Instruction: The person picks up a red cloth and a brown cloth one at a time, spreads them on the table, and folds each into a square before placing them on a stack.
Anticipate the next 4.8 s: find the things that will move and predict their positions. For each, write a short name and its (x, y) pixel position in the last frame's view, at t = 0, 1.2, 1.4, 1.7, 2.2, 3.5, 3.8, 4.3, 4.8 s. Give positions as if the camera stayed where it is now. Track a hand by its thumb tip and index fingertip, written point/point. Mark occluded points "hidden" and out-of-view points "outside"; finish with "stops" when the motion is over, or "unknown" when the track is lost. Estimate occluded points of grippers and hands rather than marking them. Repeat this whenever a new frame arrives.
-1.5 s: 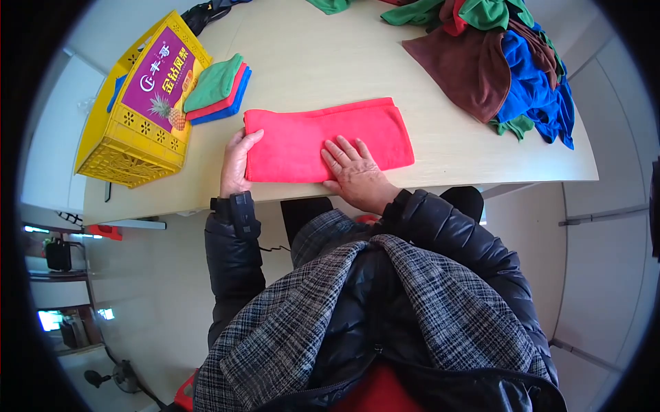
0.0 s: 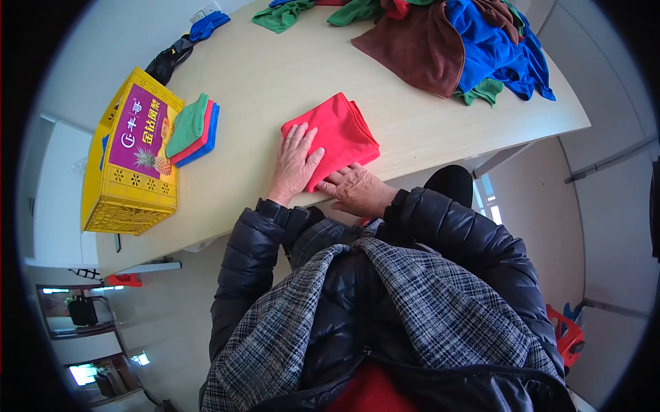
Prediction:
red cloth: (332, 139) (276, 167) (276, 167) (276, 167) (276, 167) (320, 151) (324, 148) (323, 151) (318, 151)
left hand: (322, 151)/(313, 127) (227, 187)/(222, 176) outside/(134, 405) (118, 400)/(105, 384) (90, 335)/(77, 302) (327, 156)/(306, 130) (339, 179)/(315, 148) (332, 205)/(319, 167) (340, 185)/(337, 166)
right hand: (334, 207)/(317, 182) (319, 154)/(313, 127) (325, 148)/(320, 122) (323, 148)/(317, 122) (325, 148)/(318, 122) (327, 146)/(324, 120) (321, 150)/(322, 123) (336, 156)/(334, 129) (320, 143)/(317, 123)

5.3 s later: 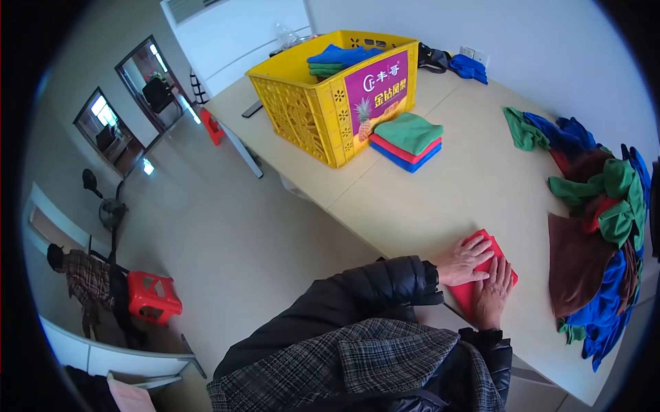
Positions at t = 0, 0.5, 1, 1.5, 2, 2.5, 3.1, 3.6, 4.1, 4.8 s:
left hand: (486, 276)/(490, 250) (465, 256)/(466, 234) (472, 286)/(482, 260) (472, 286)/(480, 259) (493, 278)/(502, 254) (487, 272)/(492, 246) unknown
right hand: (478, 277)/(496, 257) (484, 282)/(502, 265) (468, 284)/(485, 266) (473, 288)/(497, 274) (485, 276)/(506, 263) unknown

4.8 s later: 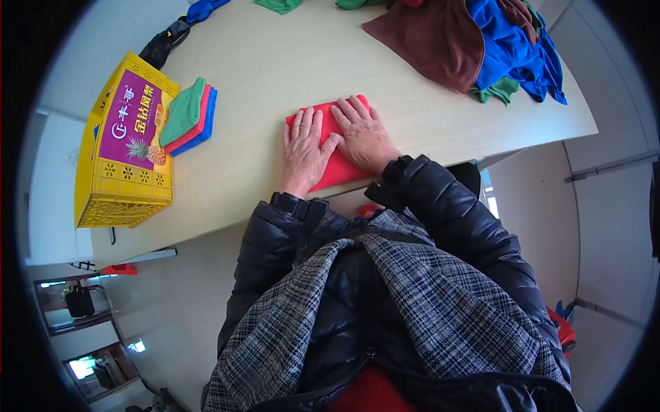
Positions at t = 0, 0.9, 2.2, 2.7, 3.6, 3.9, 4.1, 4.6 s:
red cloth: (332, 143) (339, 148) (339, 157) (339, 157) (342, 153) (338, 155) (337, 155) (329, 157)
right hand: (335, 135)/(336, 106) (361, 151)/(371, 116) (380, 171)/(375, 142) (380, 170)/(379, 145) (385, 168)/(385, 147) (390, 159)/(392, 132) (343, 141)/(350, 104) (330, 146)/(339, 113)

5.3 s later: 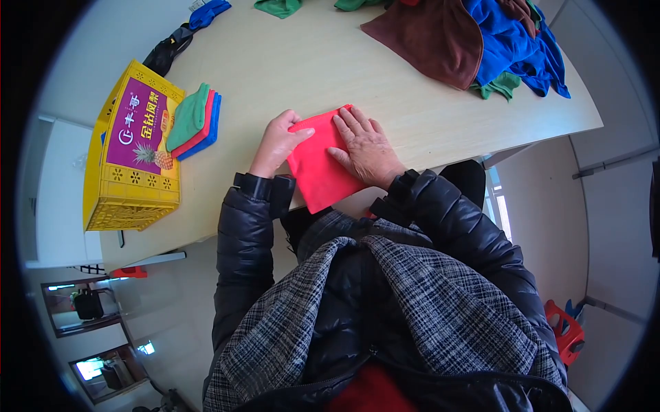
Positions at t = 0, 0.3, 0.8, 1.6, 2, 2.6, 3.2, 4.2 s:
red cloth: (330, 157) (329, 157) (330, 156) (328, 157) (329, 157) (334, 143) (327, 143) (321, 148)
left hand: (312, 131)/(301, 128) (289, 133)/(281, 126) (336, 170)/(319, 140) (319, 162)/(310, 140) (313, 153)/(300, 129) (316, 184)/(320, 165) (335, 169)/(310, 139) (331, 177)/(302, 149)
right hand: (331, 150)/(340, 115) (330, 151)/(339, 116) (336, 147)/(343, 115) (324, 157)/(323, 124) unknown

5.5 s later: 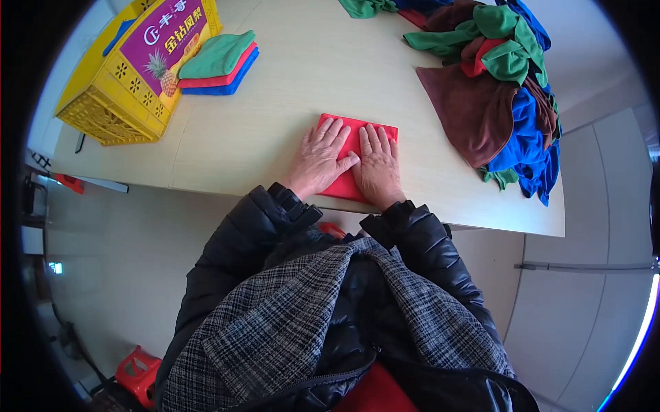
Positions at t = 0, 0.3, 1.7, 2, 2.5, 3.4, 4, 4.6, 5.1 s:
red cloth: (355, 158) (356, 159) (335, 168) (284, 200) (209, 86) (216, 11) (218, 45) (214, 50) (214, 50)
left hand: (354, 158)/(344, 126) (356, 159)/(344, 126) (305, 178)/(293, 157) (255, 208)/(269, 200) (182, 81)/(191, 73) (187, 11)/(197, 8) (193, 49)/(203, 46) (207, 91)/(212, 91) (270, 153)/(271, 156)
right hand: (353, 155)/(365, 128) (352, 154)/(365, 128) (349, 164)/(369, 134) (296, 190)/(302, 153) (388, 190)/(394, 166) unknown

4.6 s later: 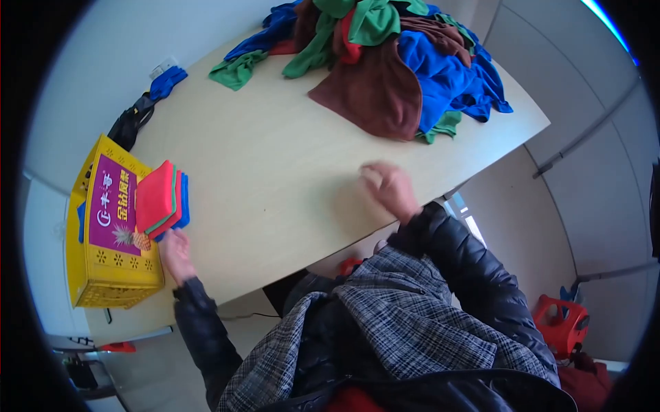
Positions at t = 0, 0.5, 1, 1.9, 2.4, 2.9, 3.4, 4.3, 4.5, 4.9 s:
brown cloth: (373, 95) (364, 89) (354, 69) (288, 186) (287, 189) (264, 220) (250, 219) (230, 147) (234, 152) (272, 199)
left hand: (169, 234)/(173, 231) (239, 252)/(241, 253) (242, 251)/(243, 252) (267, 260)/(240, 263) (218, 275)/(215, 270) (146, 296)/(144, 289) (128, 287)/(128, 285) (85, 206)/(88, 200) (91, 220)/(94, 214) (148, 289)/(149, 282)
right hand: (366, 182)/(365, 168) (389, 82)/(395, 85) (309, 97)/(311, 99) (249, 223)/(249, 229) (261, 218)/(259, 216) (307, 216)/(302, 213) (361, 146)/(360, 143) (422, 48)/(423, 45) (423, 56)/(421, 53) (432, 128)/(427, 126)

